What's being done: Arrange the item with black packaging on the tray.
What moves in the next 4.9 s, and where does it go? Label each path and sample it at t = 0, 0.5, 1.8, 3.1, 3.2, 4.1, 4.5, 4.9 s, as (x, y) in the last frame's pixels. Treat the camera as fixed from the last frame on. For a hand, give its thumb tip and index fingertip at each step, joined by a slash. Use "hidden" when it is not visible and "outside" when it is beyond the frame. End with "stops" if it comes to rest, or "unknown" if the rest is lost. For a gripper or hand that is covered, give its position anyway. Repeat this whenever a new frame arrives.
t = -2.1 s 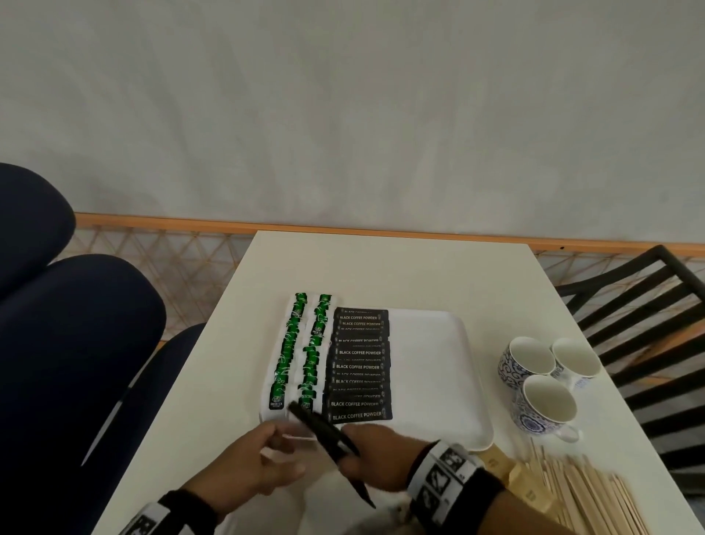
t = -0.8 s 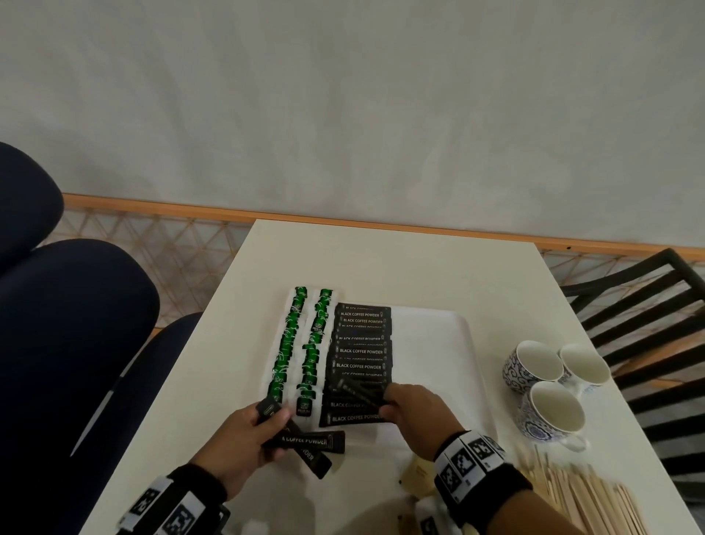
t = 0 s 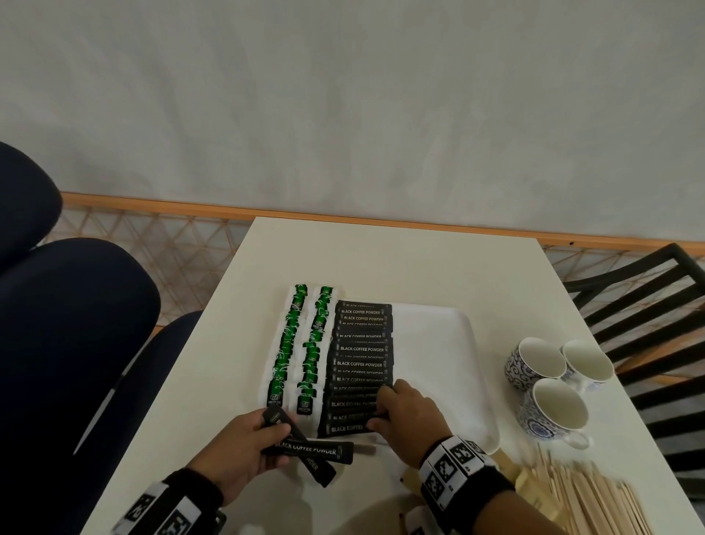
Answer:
black coffee stick sachet: (315, 450) (315, 440) (306, 432) (338, 424) (338, 421) hidden hidden hidden
black coffee stick sachet: (301, 446) (308, 429) (309, 443) (329, 444) (332, 436) (350, 433) stops
left hand: (288, 431)/(296, 431) (300, 423)/(303, 418) (297, 434)/(294, 427) (290, 442)/(300, 434) (299, 437)/(308, 429) (316, 437)/(337, 427) (318, 435)/(339, 426) (317, 431)/(334, 416)
right hand: (367, 416)/(379, 406) (335, 442)/(338, 438) (334, 437)/(335, 431) (348, 429)/(354, 431) (350, 438)/(354, 435) (370, 428)/(369, 422) (370, 425)/(368, 420) (365, 427)/(365, 417)

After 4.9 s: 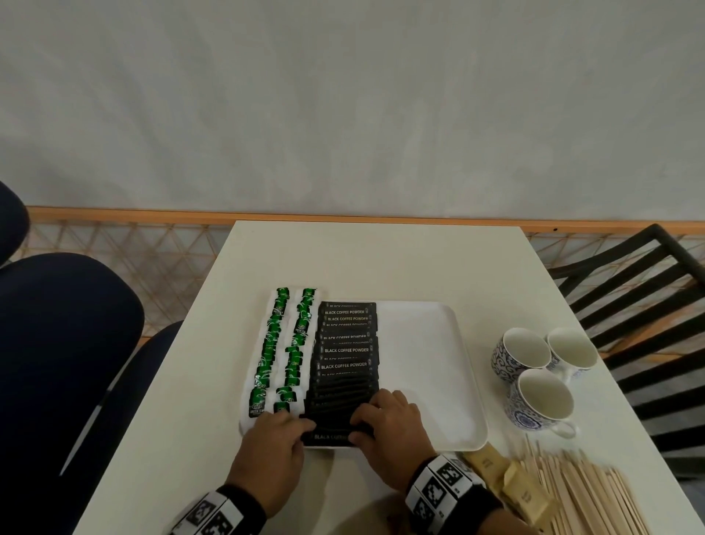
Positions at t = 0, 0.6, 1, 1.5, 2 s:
left hand: (301, 438)/(319, 421) (303, 433)/(308, 432) (307, 436)/(314, 427) (327, 458)/(340, 424) (324, 458)/(339, 412)
right hand: (350, 431)/(350, 420) (346, 443)/(353, 400) (355, 437)/(360, 397) (380, 402)/(374, 383) (356, 414)/(358, 373)

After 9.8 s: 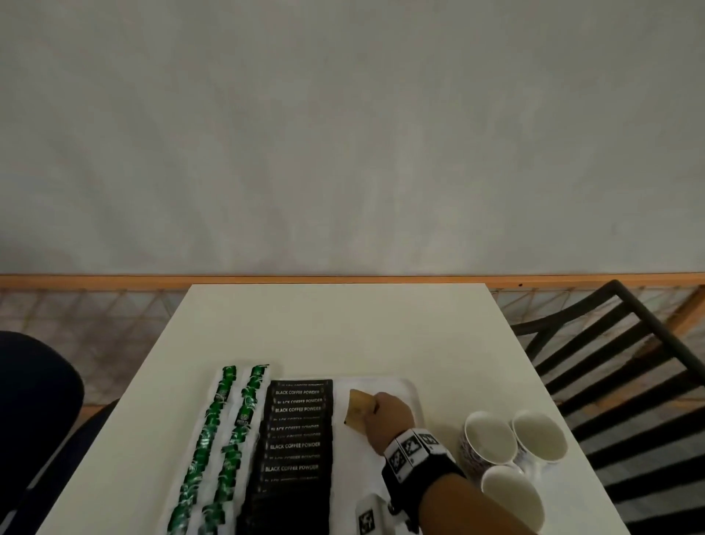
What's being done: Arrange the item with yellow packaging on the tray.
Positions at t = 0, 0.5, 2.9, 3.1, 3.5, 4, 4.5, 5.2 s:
yellow paper packet: hidden hidden hidden hidden hidden hidden outside (361, 466)
yellow paper packet: hidden hidden hidden hidden hidden outside outside (328, 465)
yellow paper packet: hidden hidden hidden hidden hidden outside outside (303, 446)

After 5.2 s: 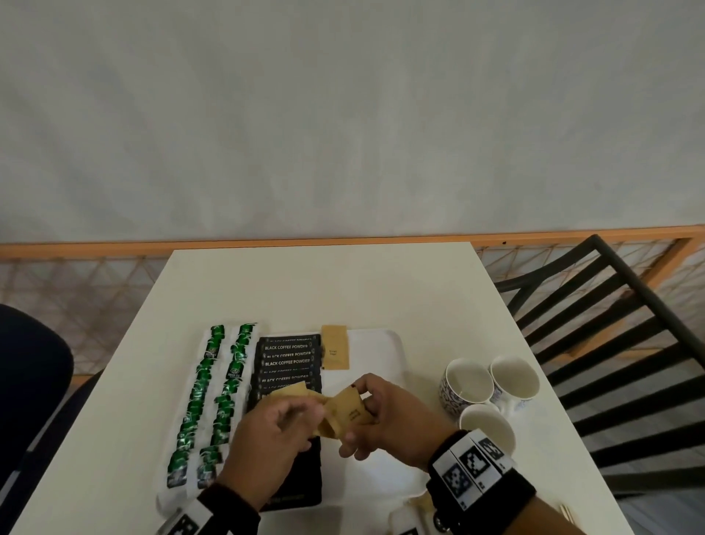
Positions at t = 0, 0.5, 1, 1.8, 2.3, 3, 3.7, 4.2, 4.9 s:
yellow paper packet: (348, 410) (343, 376) (337, 363) (334, 353) stops
yellow paper packet: (316, 410) (322, 412) (298, 391) (313, 382) (339, 383) (333, 372) stops
yellow paper packet: (291, 395) (295, 403) (270, 388) (283, 394) (288, 401) (292, 394) (337, 396) (336, 397) (335, 383)
left hand: (319, 411)/(324, 409) (320, 414)/(319, 409) (289, 399)/(287, 396) (307, 391)/(291, 383) (284, 399)/(274, 363) (292, 409)/(283, 377) (301, 418)/(291, 382) (300, 423)/(291, 389) (302, 469)/(301, 467)
right hand: (348, 439)/(347, 405) (345, 382)/(354, 385) (343, 355)/(354, 362) (301, 391)/(307, 387) (341, 376)/(356, 381) (330, 364)/(350, 352) (337, 393)/(354, 398) (332, 402)/(339, 374) (335, 426)/(342, 408)

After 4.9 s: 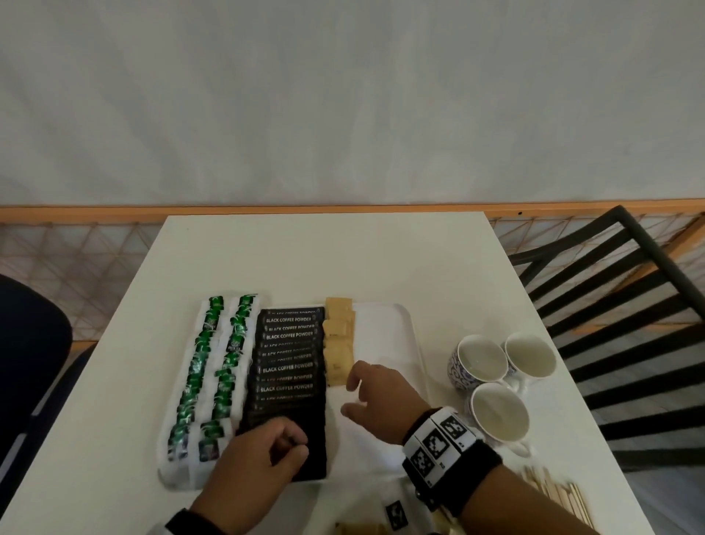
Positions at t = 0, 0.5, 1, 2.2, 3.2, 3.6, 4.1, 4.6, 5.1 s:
yellow paper packet: hidden hidden hidden (351, 389) (339, 368) stops
yellow paper packet: hidden hidden hidden (297, 444) (315, 429) (349, 395) (340, 390) stops
yellow paper packet: hidden hidden hidden (283, 477) (294, 457) (291, 447) (293, 432) (303, 420) (334, 461)
left hand: (307, 449)/(306, 447) outside outside (295, 461)/(289, 437) (320, 442)/(310, 429) (294, 414)/(294, 412) (283, 409)/(288, 407) (301, 443)/(304, 404) (315, 454)/(313, 425)
right hand: (341, 404)/(348, 385) outside/(354, 515) outside/(358, 534) (363, 391)/(363, 386) (314, 430)/(309, 405) (352, 389)/(361, 404) (349, 384)/(357, 392) (321, 393)/(325, 383) (326, 457)/(331, 447)

